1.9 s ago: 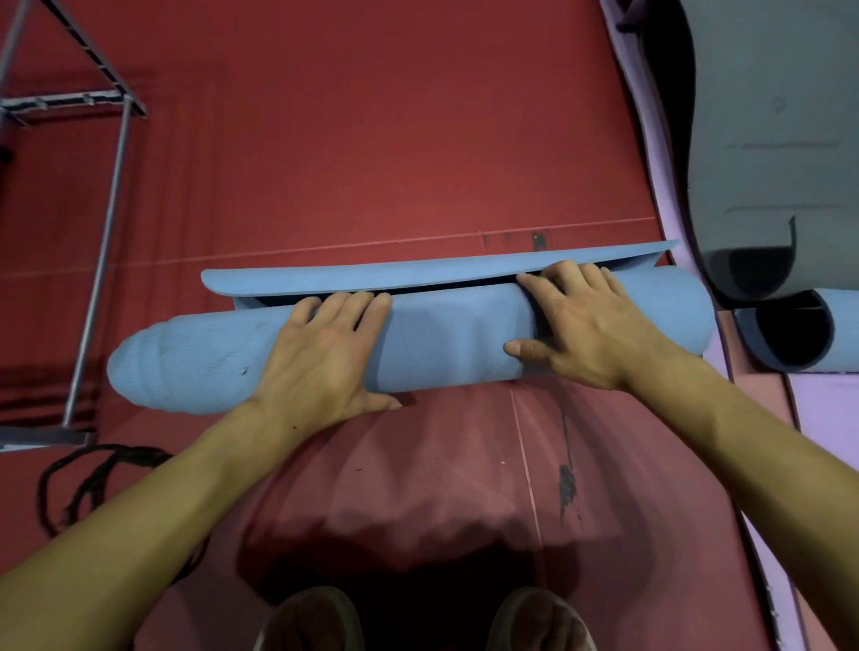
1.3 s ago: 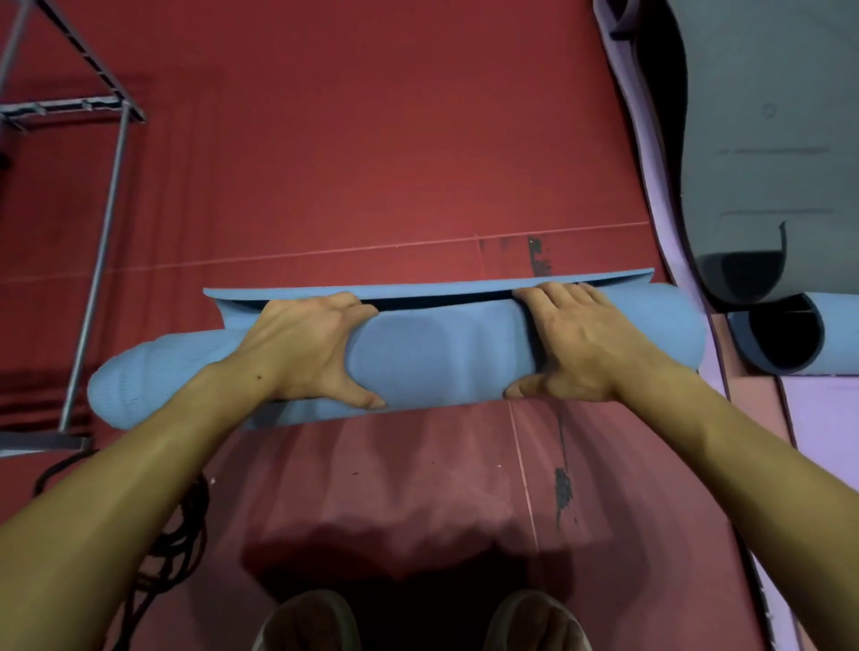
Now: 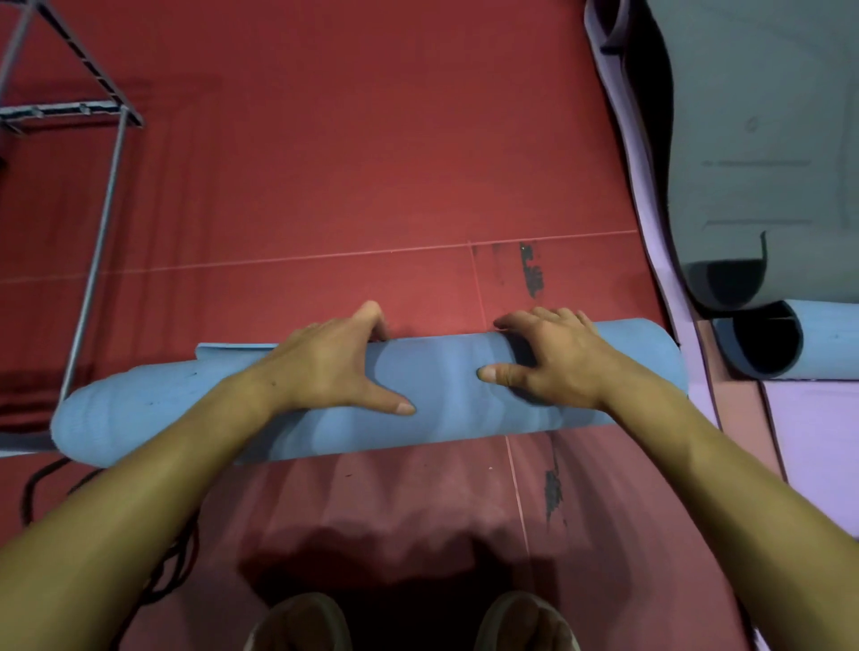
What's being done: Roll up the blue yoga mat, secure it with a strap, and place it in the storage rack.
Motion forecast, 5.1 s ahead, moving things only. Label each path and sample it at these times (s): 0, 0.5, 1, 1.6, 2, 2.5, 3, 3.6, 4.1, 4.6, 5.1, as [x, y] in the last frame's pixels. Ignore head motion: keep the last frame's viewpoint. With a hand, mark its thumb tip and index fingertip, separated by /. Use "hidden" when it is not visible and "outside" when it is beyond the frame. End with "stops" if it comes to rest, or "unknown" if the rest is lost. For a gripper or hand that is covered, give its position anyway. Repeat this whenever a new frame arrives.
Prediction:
blue yoga mat: [383, 393] [379, 385] [480, 99] hidden hidden hidden hidden hidden hidden hidden hidden
left hand: [415, 413]/[386, 342] [440, 412]/[444, 347] [424, 267]/[384, 84] unknown
right hand: [480, 372]/[495, 327] [517, 348]/[586, 326] outside unknown

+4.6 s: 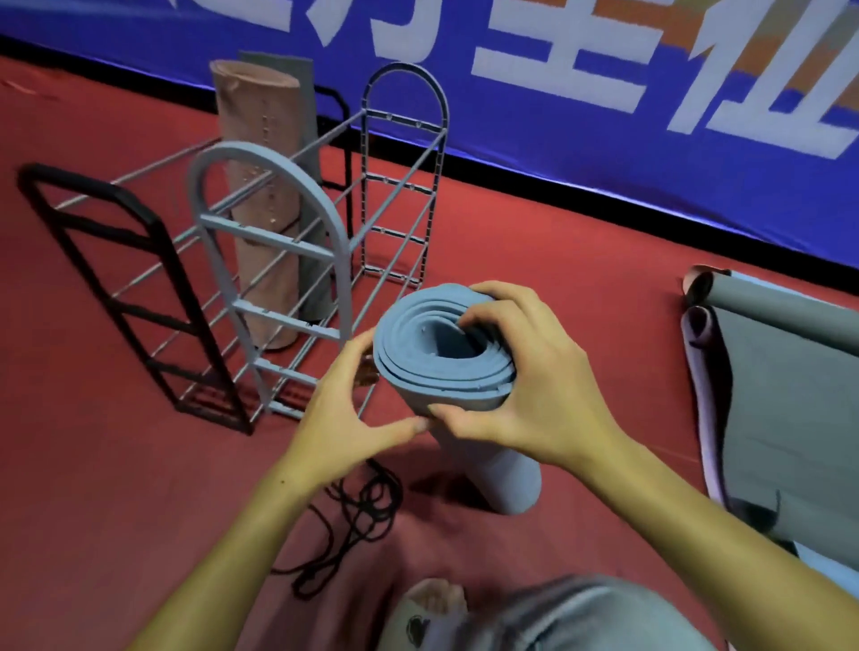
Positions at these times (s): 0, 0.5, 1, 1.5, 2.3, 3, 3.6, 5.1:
blue yoga mat: [463, 403] [359, 414] [345, 412] [435, 413] [660, 412] [670, 422] [671, 425] [676, 416]
black elastic loop strap: hidden hidden [324, 542] [352, 418] [748, 295] [757, 357] [762, 370] [749, 343]
left hand: [432, 421]/[397, 331] [337, 537]/[313, 550] [323, 516]/[317, 525] [355, 343]/[355, 349] [730, 344]/[732, 340] [742, 361]/[717, 361] [747, 384]/[727, 374] [724, 402]/[678, 353]
right hand: [441, 412]/[465, 326] [324, 440]/[339, 350] [307, 450]/[320, 357] [407, 431]/[430, 343] [665, 395]/[715, 302] [735, 437]/[767, 345] [753, 441]/[782, 361] [772, 402]/[784, 361]

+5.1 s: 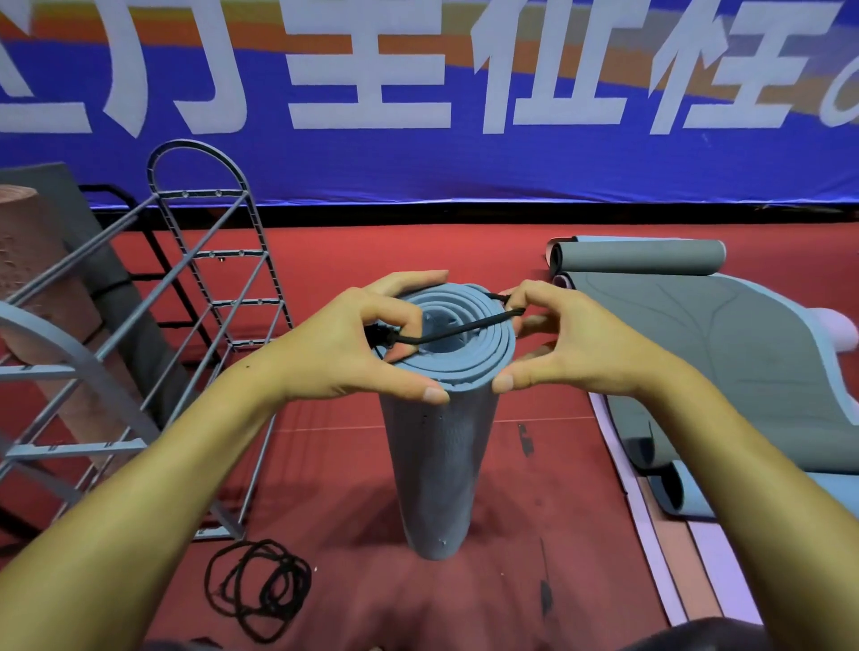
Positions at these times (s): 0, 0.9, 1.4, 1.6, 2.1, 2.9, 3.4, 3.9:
blue yoga mat: [440, 416] [454, 422] [444, 412] [446, 409] [449, 398] [449, 398] [434, 381] [166, 294]
black elastic loop strap: [454, 330] [471, 346] [462, 347] [458, 341] [452, 380] [448, 441] [435, 438] [257, 394]
left hand: [437, 397]/[384, 365] [448, 414]/[388, 372] [436, 378]/[377, 349] [438, 360]/[388, 346] [436, 377]/[394, 382] [426, 440]/[400, 371] [450, 411]/[415, 331] [262, 367]/[214, 282]
right hand: [490, 378]/[512, 331] [537, 356]/[497, 340] [534, 416]/[466, 366] [516, 410]/[468, 361] [504, 390]/[501, 362] [488, 413]/[500, 367] [441, 367]/[485, 268] [96, 329]/[158, 45]

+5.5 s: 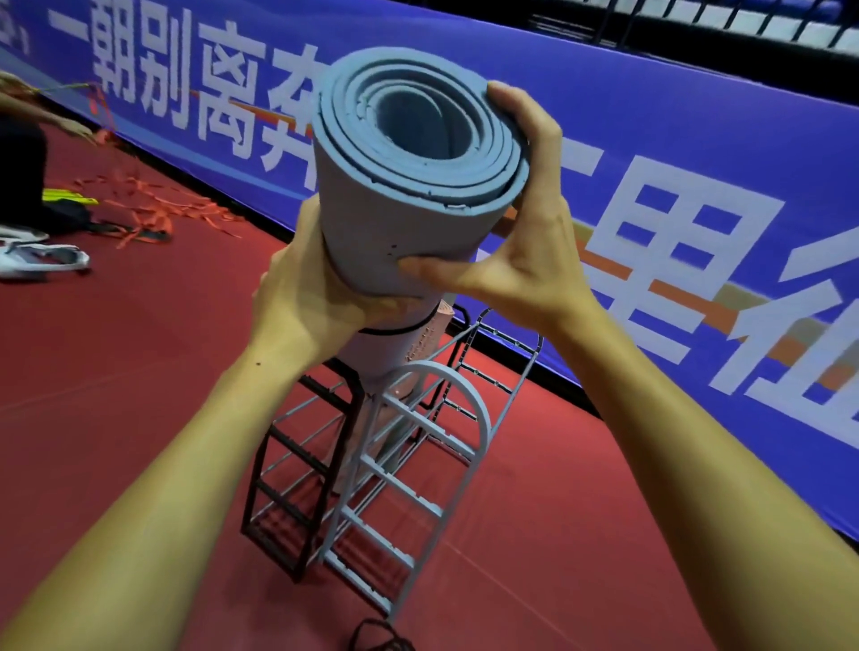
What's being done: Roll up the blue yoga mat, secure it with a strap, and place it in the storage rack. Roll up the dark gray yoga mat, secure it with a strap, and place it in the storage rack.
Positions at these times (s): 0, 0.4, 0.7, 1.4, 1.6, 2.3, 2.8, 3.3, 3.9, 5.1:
blue yoga mat: [400, 228] [394, 253] [390, 298] [351, 410] [357, 417] hidden hidden hidden hidden hidden
black elastic loop strap: [395, 329] [388, 320] [386, 341] [341, 419] [352, 423] hidden hidden hidden hidden hidden
left hand: [421, 302]/[354, 197] [419, 281]/[362, 212] [407, 304]/[363, 251] [397, 362]/[377, 323] [424, 347]/[406, 315] outside/[853, 621] outside outside outside [490, 620]/[488, 626]
right hand: [413, 251]/[498, 106] [415, 229]/[473, 136] [407, 262]/[452, 200] [383, 350]/[400, 324] [420, 341]/[431, 323] outside outside outside outside outside

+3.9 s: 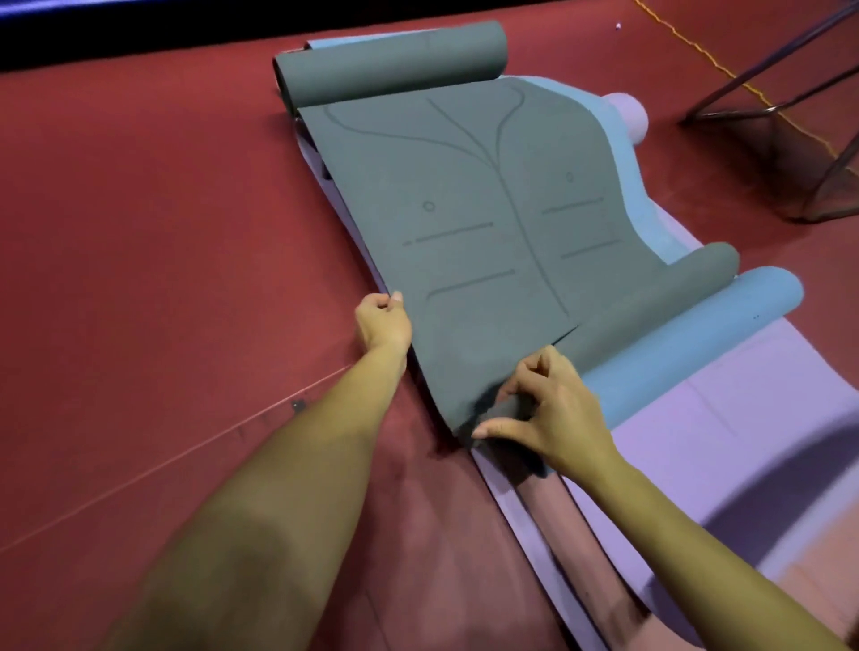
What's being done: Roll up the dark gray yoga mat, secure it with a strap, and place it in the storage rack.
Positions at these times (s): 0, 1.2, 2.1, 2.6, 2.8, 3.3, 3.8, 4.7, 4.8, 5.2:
dark gray yoga mat: [510, 208] [124, 428] [215, 367] [148, 436] [148, 433] [95, 464] outside [121, 525] stops
left hand: [397, 292]/[399, 302] outside [39, 376]/[16, 398] outside outside outside outside outside outside outside
right hand: [473, 431]/[506, 402] outside [322, 290]/[398, 255] [289, 341]/[325, 301] [253, 312]/[280, 274] [149, 412]/[183, 356] outside outside outside outside

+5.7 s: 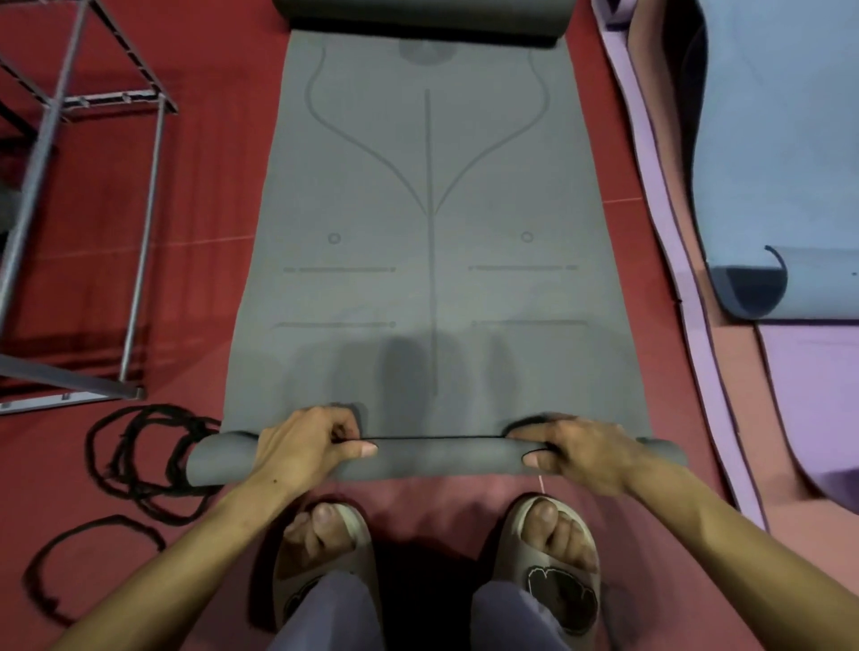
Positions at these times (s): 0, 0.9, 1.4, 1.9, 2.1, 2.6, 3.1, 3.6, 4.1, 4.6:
dark gray yoga mat: [431, 226] [430, 225] [429, 222] [429, 221] [428, 219] [429, 219] [429, 217] [429, 215] [429, 215] [433, 263]
left hand: [378, 443]/[351, 436] [384, 467]/[361, 437] [384, 437]/[372, 409] [379, 423]/[365, 391] [380, 410]/[368, 379] [374, 390]/[356, 377] [365, 403]/[350, 363] [365, 383]/[350, 348] [370, 368]/[339, 343] [371, 407]/[360, 386]
right hand: [522, 459]/[503, 426] [521, 441]/[536, 422] [519, 443]/[533, 423] [520, 402]/[539, 391] [526, 398]/[534, 386] [526, 406]/[534, 368] [534, 381]/[540, 363] [536, 390]/[541, 350] [532, 368]/[532, 333] [556, 417]/[558, 386]

